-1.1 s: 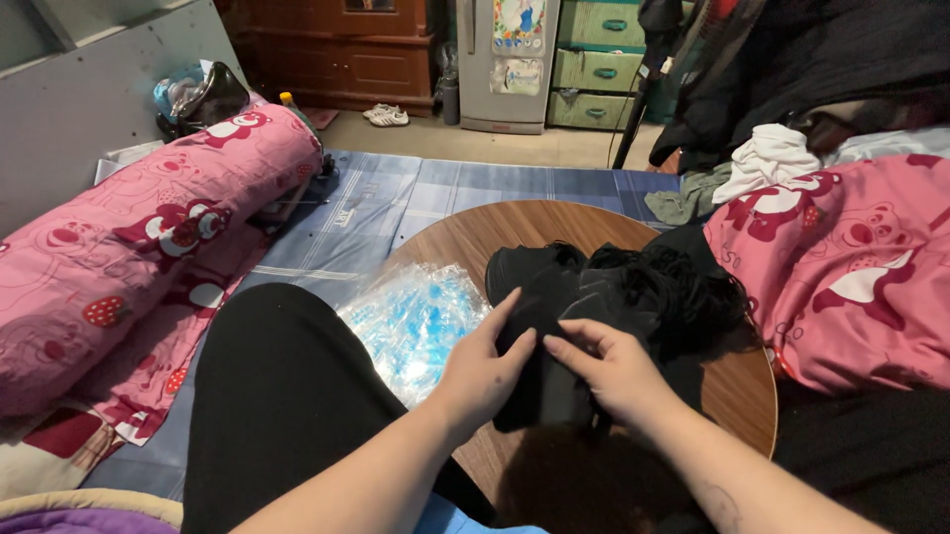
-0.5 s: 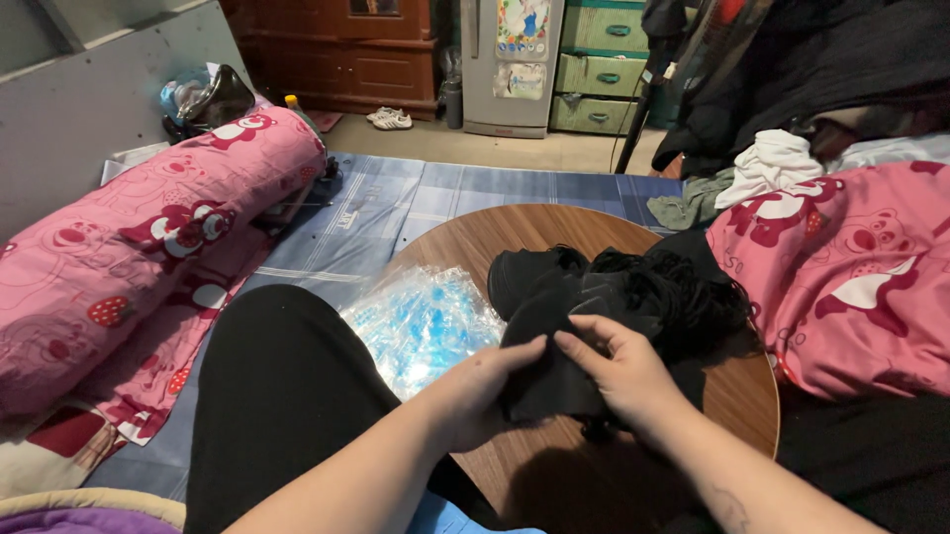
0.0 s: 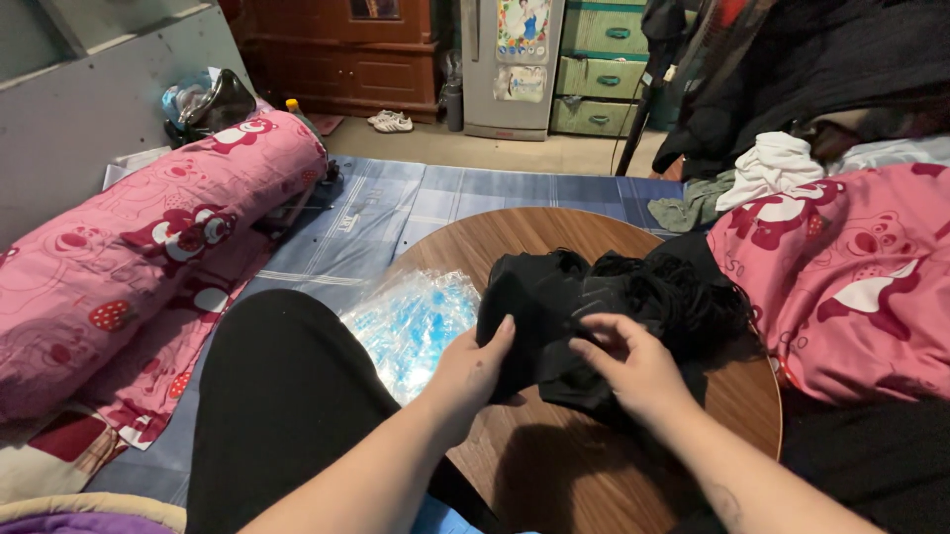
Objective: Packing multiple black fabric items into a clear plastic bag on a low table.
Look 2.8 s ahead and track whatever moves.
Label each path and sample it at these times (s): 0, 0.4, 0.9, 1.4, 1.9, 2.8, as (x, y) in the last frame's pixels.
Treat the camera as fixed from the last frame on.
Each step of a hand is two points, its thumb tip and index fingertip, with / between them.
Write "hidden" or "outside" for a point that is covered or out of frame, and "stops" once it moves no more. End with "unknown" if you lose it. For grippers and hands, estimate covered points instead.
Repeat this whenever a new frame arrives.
small stack of black fabric masks: (522, 326) (479, 329) (499, 336) (507, 338) (519, 373) hidden
black fabric mask: hidden (590, 349) (599, 351) (593, 327) (555, 353) (548, 351)
left hand: (510, 317)/(520, 332) (467, 311)/(476, 328) (486, 316)/(500, 335) (503, 316)/(519, 344) (509, 302)/(561, 354) (541, 331)/(552, 349)
right hand: (577, 345)/(586, 322) (597, 366)/(633, 322) (634, 340)/(650, 340) (623, 302)/(630, 289) (569, 331)/(572, 318) (568, 332)/(580, 309)

